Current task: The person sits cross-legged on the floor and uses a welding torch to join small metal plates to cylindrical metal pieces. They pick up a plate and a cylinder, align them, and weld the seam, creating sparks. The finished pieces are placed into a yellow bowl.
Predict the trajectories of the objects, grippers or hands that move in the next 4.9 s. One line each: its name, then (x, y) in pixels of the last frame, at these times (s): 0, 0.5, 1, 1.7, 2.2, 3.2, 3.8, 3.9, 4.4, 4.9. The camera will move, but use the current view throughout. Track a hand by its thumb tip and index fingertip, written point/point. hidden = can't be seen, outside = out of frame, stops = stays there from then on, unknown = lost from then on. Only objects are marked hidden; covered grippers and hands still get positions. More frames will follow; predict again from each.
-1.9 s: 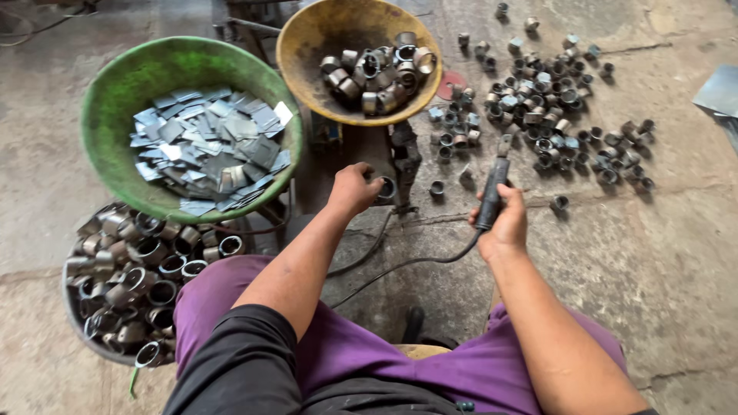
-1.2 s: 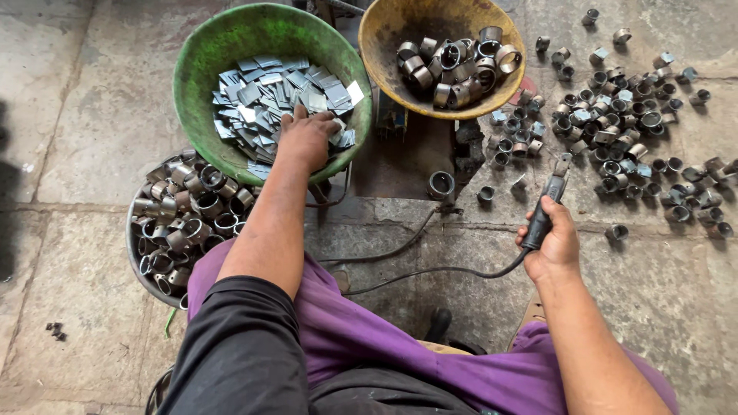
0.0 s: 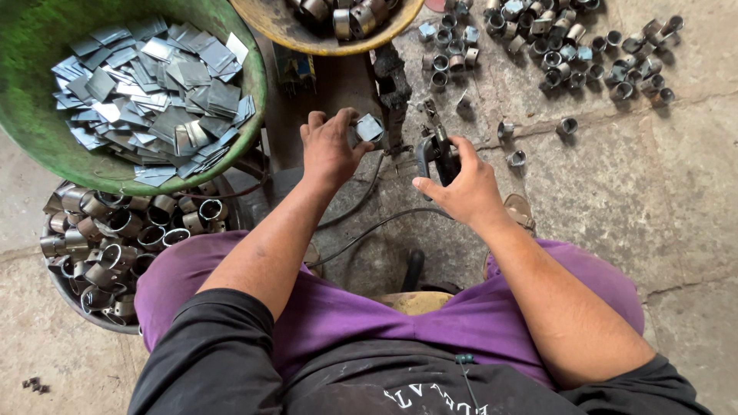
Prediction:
black welding electrode holder: (441, 154) (434, 159) (427, 162) (418, 169) (417, 169) (414, 169) stops
left hand: (369, 148)/(356, 116) (372, 150)/(357, 113) (370, 147)/(362, 139) stops
right hand: (418, 182)/(450, 141) (411, 187)/(440, 146) (406, 195)/(435, 147) (398, 201)/(424, 158) (396, 200)/(421, 158) stops

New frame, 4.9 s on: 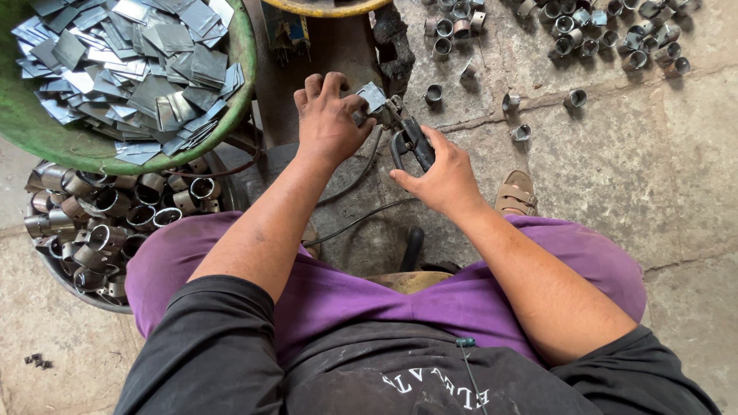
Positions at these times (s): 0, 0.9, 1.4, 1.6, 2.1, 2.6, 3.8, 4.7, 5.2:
black welding electrode holder: (414, 139) (418, 138) (432, 124) (395, 153) (388, 155) (390, 158) (517, 101) (565, 78) (550, 80)
left hand: (371, 124)/(361, 110) (366, 118)/(356, 97) (344, 73)/(336, 61) (337, 57)/(327, 43) (335, 54)/(328, 41) (336, 57)/(327, 41) (380, 120)/(411, 72) outside outside
right hand: (392, 174)/(422, 128) (393, 170)/(420, 125) (430, 138)/(441, 99) (404, 177)/(406, 143) (393, 175)/(395, 146) (389, 175)/(393, 144) (534, 101)/(519, 96) (580, 85)/(564, 82) (566, 83)/(552, 82)

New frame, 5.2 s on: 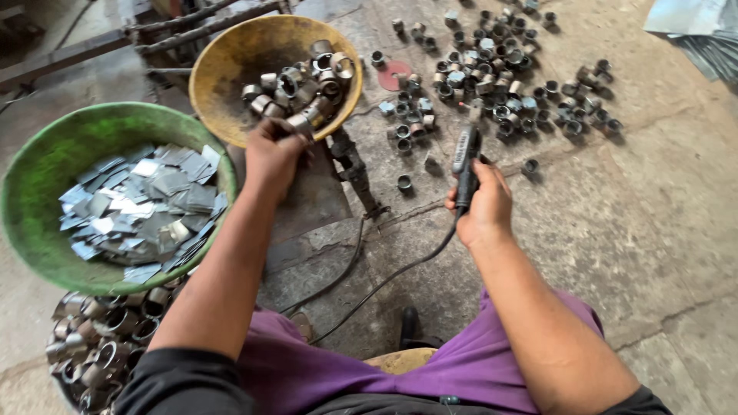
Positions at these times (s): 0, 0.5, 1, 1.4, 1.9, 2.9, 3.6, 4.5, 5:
black welding electrode holder: (467, 161) (460, 158) (458, 165) (457, 165) (455, 159) (449, 161) (443, 165) (428, 185) (421, 193)
short metal cylinder: (300, 126) (337, 185) (331, 188) (330, 197) (324, 200) stops
small square metal plate: hidden hidden hidden hidden hidden (223, 191) (220, 188) (296, 184) (338, 195)
left hand: (302, 139)/(294, 133) (329, 190)/(332, 177) (331, 189)/(333, 183) (334, 209)/(338, 203) (276, 183)/(273, 171) (229, 202)/(237, 176) (226, 200)/(231, 167) (294, 201)/(282, 182) (338, 211)/(326, 193)
right hand: (479, 161)/(470, 163) (471, 161)/(462, 159) (469, 167)/(460, 162) (467, 165)/(461, 158) (466, 160)/(459, 157) (460, 161)/(451, 157) (454, 164)/(445, 162) (442, 167)/(428, 184) (427, 182)/(423, 183)

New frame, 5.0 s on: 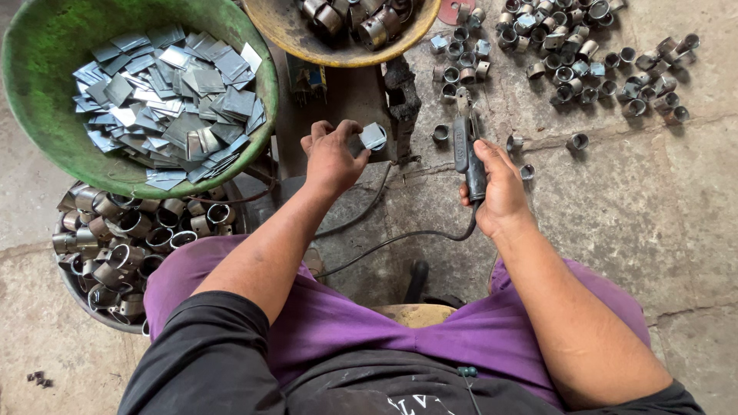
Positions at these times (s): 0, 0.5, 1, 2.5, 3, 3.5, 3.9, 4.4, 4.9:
black welding electrode holder: (469, 153) (449, 158) (428, 166) (418, 178) (419, 168) (432, 164) (385, 187) stops
left hand: (368, 154)/(359, 131) (368, 153)/(359, 126) (368, 154)/(365, 144) (362, 162)/(363, 142) (362, 155)/(354, 132) (358, 137)/(357, 117) (320, 95)/(315, 77) (326, 98)/(322, 83) (326, 100)/(320, 82)
right hand: (482, 143)/(472, 142) (441, 164)/(457, 145) (407, 194)/(438, 156) (396, 206)/(422, 166) (404, 195)/(428, 164) (429, 182)/(441, 149) (395, 213)/(393, 185) stops

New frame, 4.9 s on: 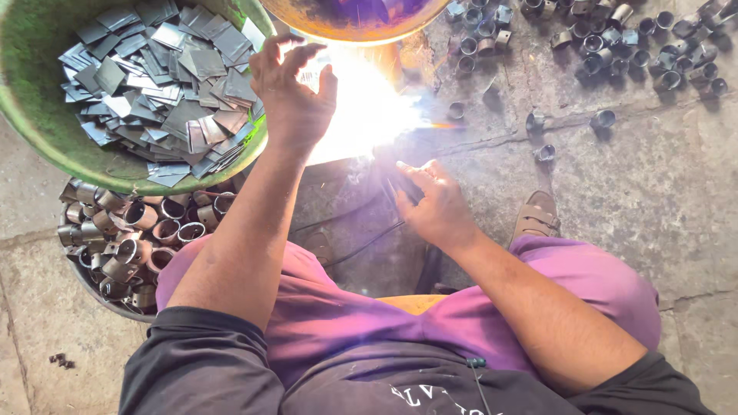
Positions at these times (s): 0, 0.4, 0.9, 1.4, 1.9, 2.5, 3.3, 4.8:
black welding electrode holder: (392, 175) (386, 177) (466, 132) (433, 154) (410, 157) (419, 162) (540, 127) (575, 117)
left hand: (328, 73)/(321, 53) (326, 68)/(318, 50) (322, 71)/(315, 49) (316, 70)/(306, 50) (318, 71)/(310, 50) (322, 70)/(309, 45) (381, 135)/(412, 79) (338, 55)/(320, 57)
right hand: (400, 193)/(400, 163) (393, 200)/(394, 171) (480, 144)/(475, 122) (449, 166)/(445, 144) (425, 175)/(427, 152) (428, 176)/(427, 153) (562, 135)/(535, 127) (532, 144)/(560, 106)

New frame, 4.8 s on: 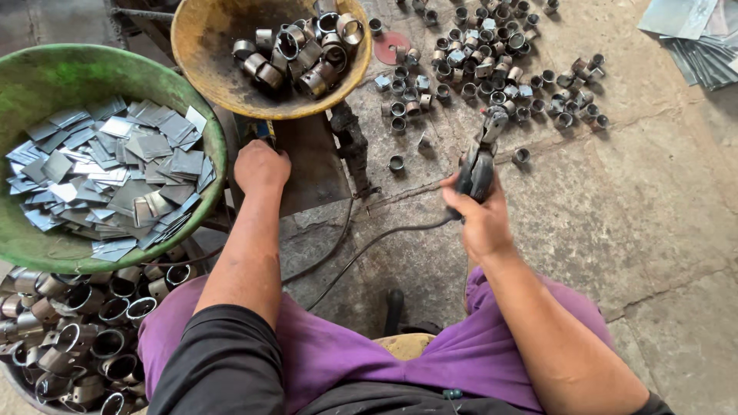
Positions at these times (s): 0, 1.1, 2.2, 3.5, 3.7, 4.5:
black welding electrode holder: (477, 168) (477, 131) (483, 150) (473, 157) (484, 168) (424, 187)
thin welding rod: hidden (177, 355) (426, 163) (411, 175) (398, 154) (361, 104)
left hand: (282, 150)/(265, 153) (59, 346)/(86, 333) (384, 214)/(388, 191) (366, 211)/(367, 195) (338, 192)/(333, 185) (295, 100)/(286, 94)
right hand: (453, 194)/(465, 162) (458, 141)/(462, 120) (466, 170)/(469, 168) (457, 178)/(464, 170) (482, 166)/(472, 154) (426, 181)/(415, 165)

